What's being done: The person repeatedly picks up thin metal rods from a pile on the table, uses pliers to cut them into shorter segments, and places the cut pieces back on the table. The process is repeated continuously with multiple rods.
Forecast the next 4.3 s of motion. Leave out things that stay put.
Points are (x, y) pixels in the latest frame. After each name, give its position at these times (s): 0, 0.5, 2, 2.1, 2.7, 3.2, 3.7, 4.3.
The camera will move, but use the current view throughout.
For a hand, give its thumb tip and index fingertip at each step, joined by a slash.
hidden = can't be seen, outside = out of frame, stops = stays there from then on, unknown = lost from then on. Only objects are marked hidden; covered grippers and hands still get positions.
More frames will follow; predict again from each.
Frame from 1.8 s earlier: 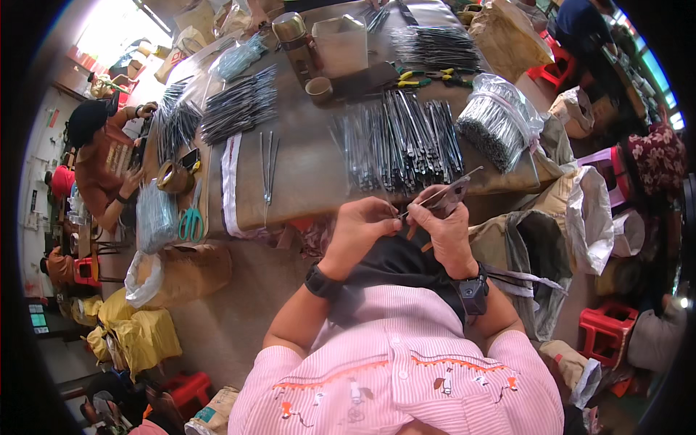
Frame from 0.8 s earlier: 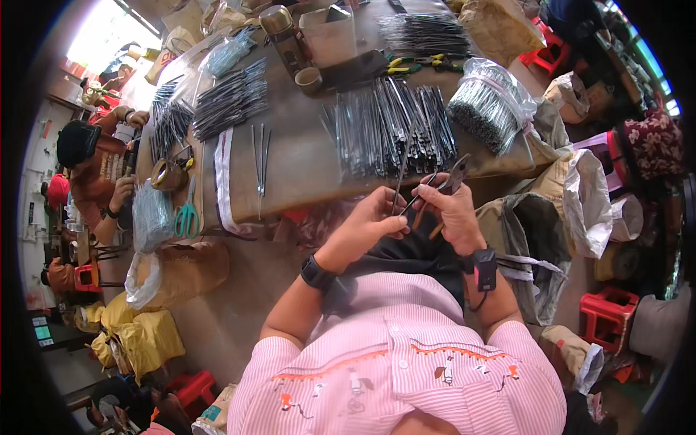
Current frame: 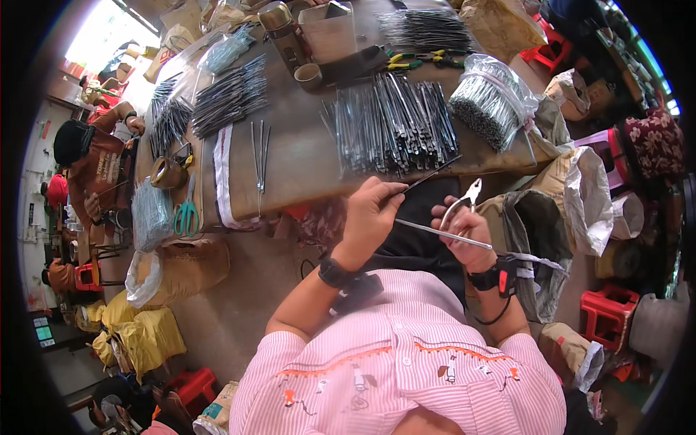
pliers with brown handles: (465, 202) (433, 203) (424, 187) (429, 186) (427, 194) (477, 183) (526, 154) (528, 142)
hinged metal rod: (422, 227) (424, 230) (256, 135) (241, 143) (256, 147) (261, 153) stops
hinged metal rod: hidden hidden hidden hidden hidden (327, 146) (345, 159) (323, 173)
left hand: (400, 195)/(404, 185) (399, 198)/(407, 187) (262, 165)/(258, 162) (250, 167)/(246, 167) (272, 169)/(256, 163) (328, 164)/(328, 161) (340, 179)/(347, 168) (322, 202)/(324, 187)
right hand: (457, 221)/(448, 203) (437, 226)/(429, 185) (428, 213)/(418, 203) (429, 213)/(422, 204) (426, 220)/(420, 215) (470, 205)/(463, 197) (507, 155)/(510, 152) (530, 144)/(524, 141)

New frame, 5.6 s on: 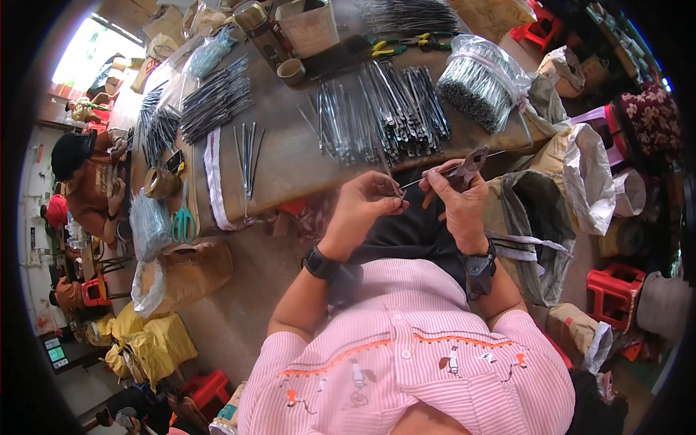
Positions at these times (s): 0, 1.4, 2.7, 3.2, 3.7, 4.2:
pliers with brown handles: (465, 172) (441, 180) (449, 178) (457, 176) (449, 194) (429, 202)
hinged metal rod: (386, 170) (373, 180) (408, 191) (417, 217) (421, 229) (423, 225)
thin silver rod: (435, 175) (417, 190) (419, 203) (422, 185) (430, 178) (428, 175)
left hand: (399, 200)/(397, 185) (399, 205)/(401, 195) (415, 227)/(417, 208) (408, 203)/(405, 199) (400, 201)/(407, 189) (402, 199)/(408, 189)
right hand: (433, 174)/(435, 170) (416, 184)/(422, 174) (429, 187)/(431, 178) (437, 185)/(431, 183) (438, 235)/(426, 203) (439, 220)/(434, 207)

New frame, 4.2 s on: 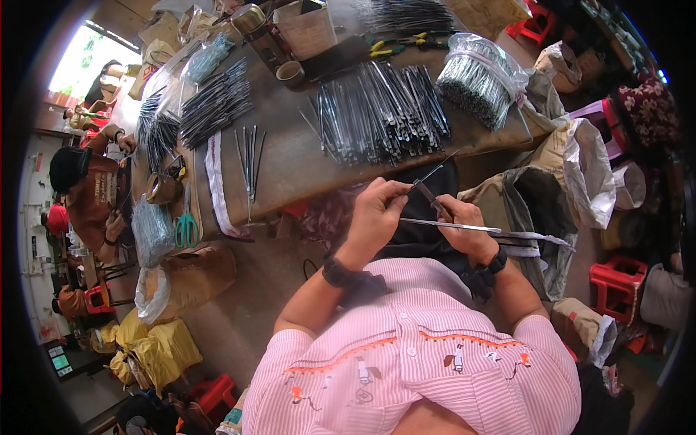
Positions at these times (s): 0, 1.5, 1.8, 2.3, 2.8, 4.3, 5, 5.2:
pliers with brown handles: (432, 200) (421, 187) (437, 176) (515, 123) (517, 125) (476, 169) (461, 168) (460, 168)
hinged metal rod: (426, 223) (245, 160) stops
hinged metal rod: hidden hidden (313, 124) (314, 134) (291, 156) (389, 166) (407, 175) (412, 176)
thin silver rod: hidden hidden hidden hidden hidden (449, 170) (424, 189) (427, 187)
left hand: (405, 198)/(410, 188) (295, 153)/(281, 150) (322, 137)/(313, 134) (310, 162)/(315, 149) (290, 188)/(291, 172) (404, 196)/(399, 184) (409, 215)/(414, 200) (414, 216)/(421, 197)
right hand: (442, 218)/(437, 205) (425, 215)/(417, 208) (439, 204)/(434, 202) (499, 127)/(497, 130) (501, 127)/(500, 133) (445, 172)/(449, 165) (442, 170)/(440, 161) (437, 174)/(436, 166)

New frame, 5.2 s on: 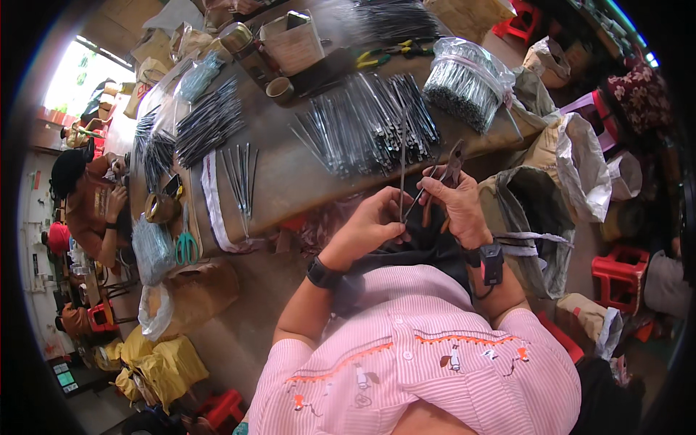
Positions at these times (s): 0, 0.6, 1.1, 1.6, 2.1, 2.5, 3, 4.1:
pliers with brown handles: (450, 174) (450, 183) (432, 196) (424, 197) (422, 193) (420, 189) (437, 177) (424, 186)
hinged metal rod: (402, 185) (409, 204) (417, 224) (419, 220) (422, 215) (399, 172) (225, 176) (242, 173)
thin silver rod: (418, 196) (412, 178) (424, 166) (423, 165) (424, 162) (404, 164) hidden hidden
left hand: (407, 224)/(413, 206) (399, 197)/(395, 191) (393, 194)/(397, 183) (393, 193)/(398, 183) (397, 193)/(399, 183) (381, 196)/(377, 176) (229, 198)/(226, 200) (249, 194)/(235, 197)
right hand: (427, 181)/(426, 174) (441, 174)/(427, 176) (431, 232)/(417, 200) (435, 216)/(425, 194) (431, 210)/(430, 204) (424, 204)/(422, 196) (436, 204)/(428, 196) (426, 211)/(418, 205)

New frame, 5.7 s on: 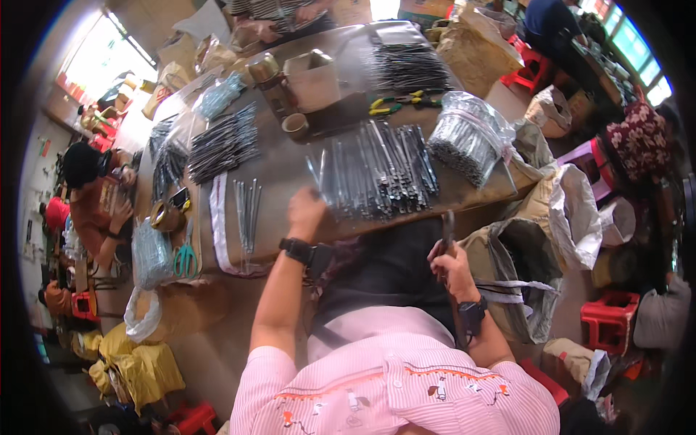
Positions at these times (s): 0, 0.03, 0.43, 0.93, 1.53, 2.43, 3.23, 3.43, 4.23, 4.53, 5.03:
pliers with brown handles: (448, 234) (457, 232) (542, 230) (494, 193) (503, 200) (452, 224) (439, 229) (440, 229) (446, 251) (436, 249) (445, 238)
hinged metal rod: (320, 174) (317, 172) (313, 176) (313, 201) (290, 212) (380, 229) (390, 235) (395, 236) (417, 264) (418, 269) (418, 262)
thin silver rod: hidden hidden hidden hidden (498, 184) (424, 229) (406, 248) (407, 252) (424, 227) stops
left hand: (322, 198)/(313, 194) (319, 199)/(310, 194) (313, 204)/(307, 196) (308, 227)/(307, 221) (294, 245)/(289, 239) (388, 257)/(385, 247) (391, 273)/(396, 261) (396, 273)/(402, 260) (401, 246)/(401, 236) (398, 245)/(404, 235) (401, 246)/(406, 239)
right hand: (439, 256)/(436, 254) (446, 252)/(442, 251) (534, 220)/(527, 223) (483, 192)/(479, 195) (502, 193)/(499, 194) (426, 227)/(429, 224) (418, 234)/(417, 224) (417, 236)/(416, 228) (451, 252)/(441, 247) (430, 282)/(420, 254) (431, 262)/(427, 248)

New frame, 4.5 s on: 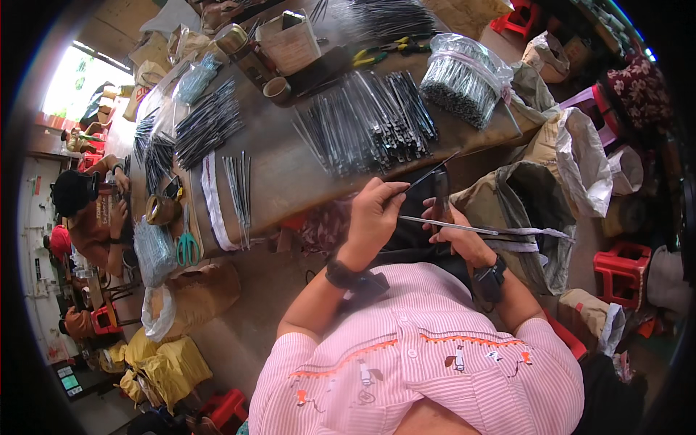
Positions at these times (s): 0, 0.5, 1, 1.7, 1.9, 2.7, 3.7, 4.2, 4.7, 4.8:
pliers with brown handles: (442, 198) (450, 185) (453, 171) (438, 194) (432, 198) (427, 197) (425, 193) (455, 192) (491, 165) (499, 161)
hinged metal rod: (424, 221) (423, 213) (428, 220) (423, 224) (425, 222) (417, 192) (237, 182) stops
hinged metal rod: hidden hidden hidden hidden hidden hidden hidden (301, 142) (302, 153) (300, 166)
left hand: (400, 197)/(406, 186) (404, 197)/(408, 189) (410, 201)/(415, 193) (401, 197)/(407, 186) (402, 197)/(409, 186) (396, 203)/(391, 186) (276, 186)/(261, 185) (304, 174)/(292, 168) (298, 181)/(301, 176) (302, 190)/(303, 183)
right hand: (439, 234)/(425, 204) (438, 212)/(432, 197) (423, 183)/(424, 179) (435, 222)/(427, 193) (435, 220)/(425, 188) (434, 212)/(429, 205) (428, 217)/(419, 208) (452, 218)/(443, 210) (496, 173)/(481, 164) (500, 171)/(489, 156)

